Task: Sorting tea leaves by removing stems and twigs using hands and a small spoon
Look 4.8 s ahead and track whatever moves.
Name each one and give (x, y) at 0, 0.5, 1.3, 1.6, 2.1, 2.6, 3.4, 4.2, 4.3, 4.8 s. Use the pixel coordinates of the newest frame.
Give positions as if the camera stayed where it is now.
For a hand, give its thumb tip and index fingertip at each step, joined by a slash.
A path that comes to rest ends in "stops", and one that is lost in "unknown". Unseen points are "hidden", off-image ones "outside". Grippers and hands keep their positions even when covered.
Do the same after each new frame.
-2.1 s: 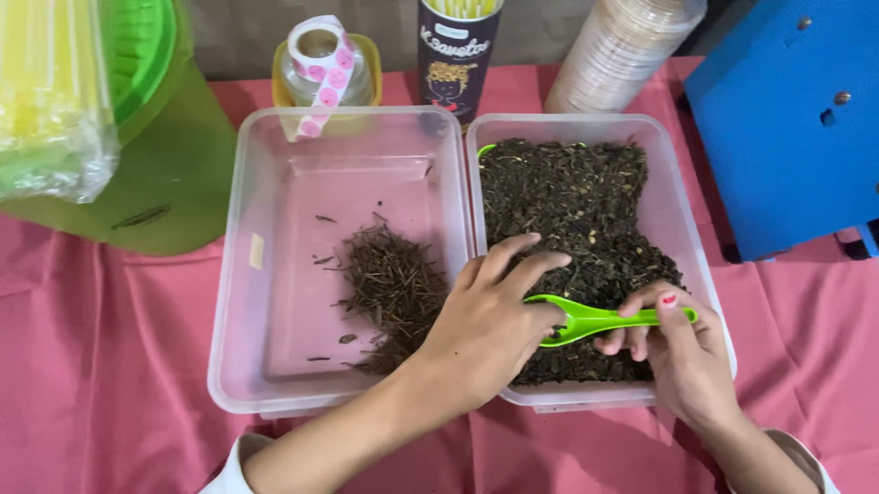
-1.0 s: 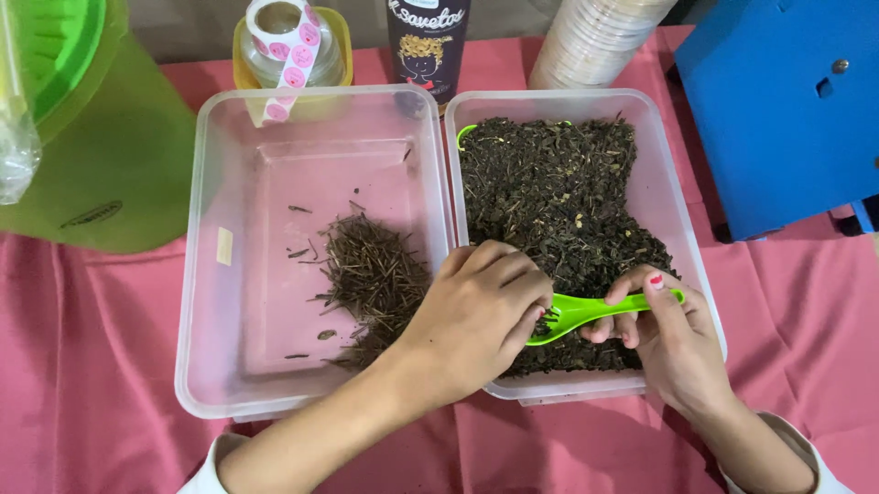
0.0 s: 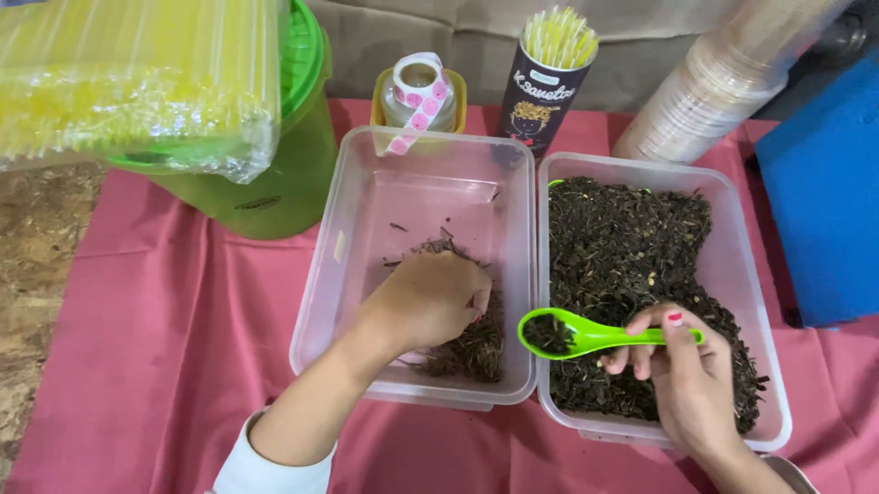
green plastic spoon: (596, 335) (606, 346) (610, 352) (613, 352) (613, 351) (613, 351) (594, 351) (601, 354) stops
left hand: (457, 308)/(472, 318) (566, 348)/(564, 346) (562, 351)/(586, 364) (565, 350)/(589, 359) (574, 342)/(579, 341) (582, 353)/(581, 356) (494, 328)/(481, 321) (552, 341)/(558, 339) (554, 349)/(555, 344) (544, 344)/(545, 349)
right hand: (673, 310)/(632, 332) (670, 314)/(626, 341) stops

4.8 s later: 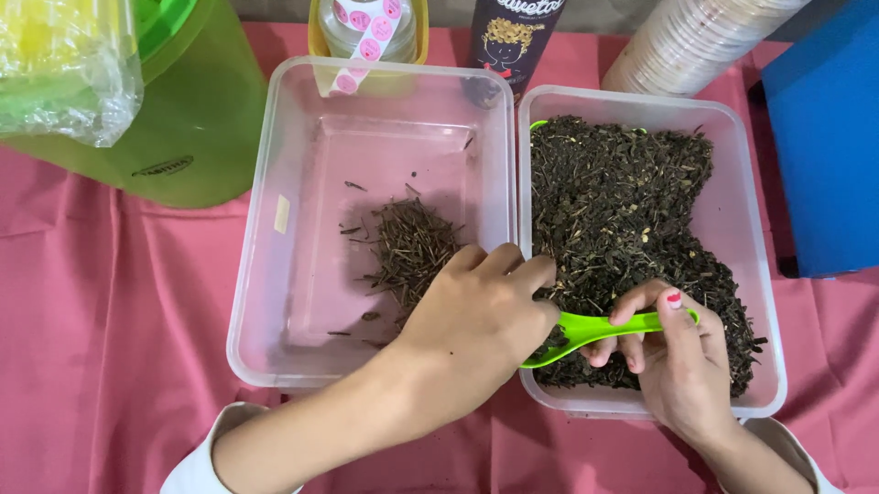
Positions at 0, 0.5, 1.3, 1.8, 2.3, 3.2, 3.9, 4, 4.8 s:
green plastic spoon: (593, 328) (596, 329) (580, 329) (585, 329) (586, 328) (690, 287) (639, 280) (658, 259) (648, 265)
left hand: (526, 324)/(527, 328) (543, 321)/(542, 324) (437, 303)/(439, 303) (516, 326)/(536, 320) (509, 326)/(512, 332) (545, 317)/(578, 305) (527, 350)/(524, 339) (528, 346)/(524, 340) (527, 363)/(525, 336)
right hand: (669, 290)/(613, 321) (670, 291)/(614, 322) (678, 286)/(621, 319) (677, 285)/(616, 318) (678, 287)/(613, 319) (751, 311)/(704, 313) (649, 300)/(670, 313) (658, 276)/(681, 291) (671, 265)/(667, 287)

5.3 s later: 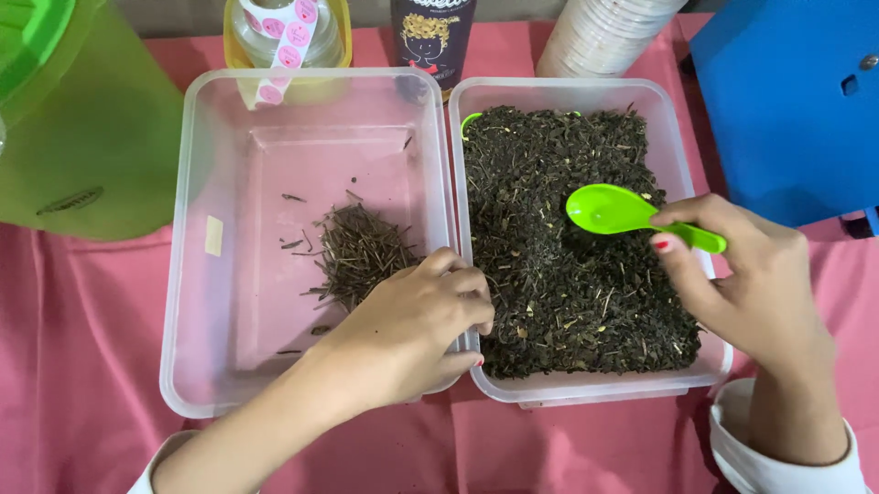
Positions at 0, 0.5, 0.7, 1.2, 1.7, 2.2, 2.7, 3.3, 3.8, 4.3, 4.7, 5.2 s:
green plastic spoon: (637, 215) (700, 292) (668, 284) (602, 267) (632, 243) (581, 254) (580, 252) (613, 230) (602, 249) (601, 249) (592, 257) (561, 316)
left hand: (482, 365)/(478, 337) (481, 368)/(480, 337) (482, 367)/(477, 337) (480, 366)/(477, 339) (481, 366)/(476, 340) (481, 366)/(478, 339) (481, 365)/(477, 338) (482, 367)/(475, 341) (481, 365)/(475, 343) (482, 363)/(477, 339) (503, 316)/(517, 282) (458, 310)/(495, 327)
right hand: (665, 234)/(660, 221) (743, 248)/(718, 281) (686, 242)/(689, 267) (621, 236)/(616, 250) (692, 188)/(655, 225) (615, 260)/(594, 254) (618, 223)/(589, 240) (675, 182)/(639, 209) (654, 199)/(620, 227) (656, 198)/(619, 229) (671, 251)/(628, 258) (631, 303)/(588, 307)

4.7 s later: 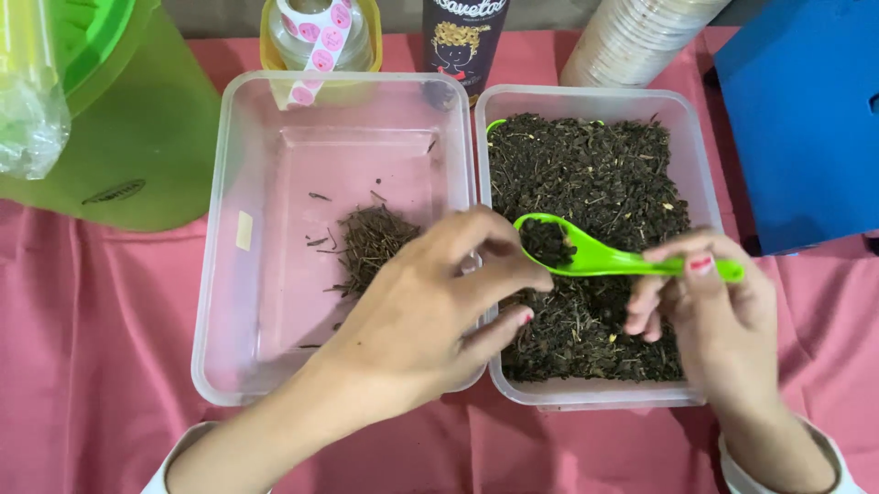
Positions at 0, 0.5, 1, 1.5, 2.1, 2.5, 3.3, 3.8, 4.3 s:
green plastic spoon: (613, 261) (579, 318) (589, 320) (586, 324) (590, 319) (585, 323) (582, 330) stops
left hand: (526, 314)/(542, 280) (480, 307)/(515, 326) (506, 321)/(512, 327) (521, 340)/(518, 328) (528, 307)/(528, 313) (517, 305)/(528, 313) (530, 328)/(530, 334) (536, 324)/(538, 325) (520, 314)/(531, 324)
right hand: (693, 257)/(649, 262) (650, 307)/(606, 311) (662, 309)/(615, 313) (649, 310)/(605, 316) (652, 299)/(608, 309) (657, 301)/(610, 313) (638, 304)/(595, 321) stops

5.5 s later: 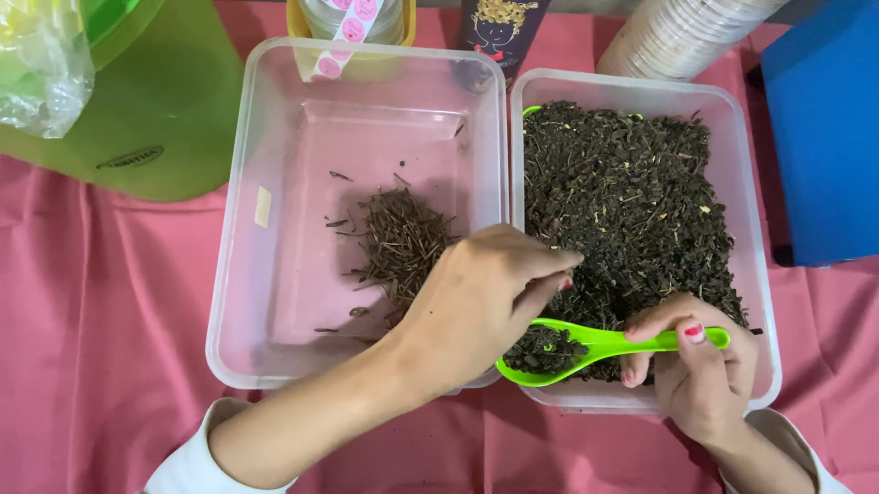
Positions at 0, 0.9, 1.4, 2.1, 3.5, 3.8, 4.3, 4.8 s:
green plastic spoon: (599, 343) (615, 360) (681, 286) (641, 271) (587, 324) (587, 320) (594, 313) (623, 302)
left hand: (562, 284)/(579, 259) (530, 304)/(559, 293) (513, 313)/(544, 304) (523, 318)/(527, 319) (533, 308)/(531, 314) (534, 305)/(529, 312) (544, 301)/(531, 309) (557, 323)/(567, 302)
right hand: (683, 323)/(637, 330) (627, 412)/(638, 387) (731, 311)/(700, 321) (639, 304)/(660, 307) (635, 305)/(586, 321) (618, 307)/(592, 314) (638, 282)/(601, 296) (693, 263)/(640, 281)

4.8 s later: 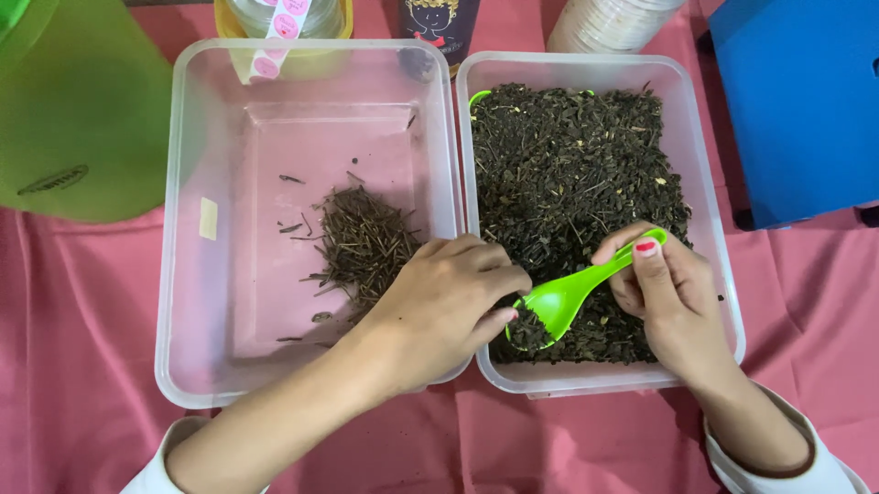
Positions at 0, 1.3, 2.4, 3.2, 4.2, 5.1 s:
green plastic spoon: (578, 287) (569, 292) (540, 329) (560, 306) (583, 291) (578, 297)
left hand: (516, 314)/(526, 292) (416, 291)/(402, 287) (452, 347)/(450, 368) (457, 338)/(479, 349) (492, 326)/(504, 322) (522, 327)/(525, 332)
right hand: (640, 242)/(595, 263) (631, 248)/(589, 268) (558, 335)/(556, 341) (604, 263)/(577, 289) (653, 243)/(615, 268) (642, 249)/(606, 275)

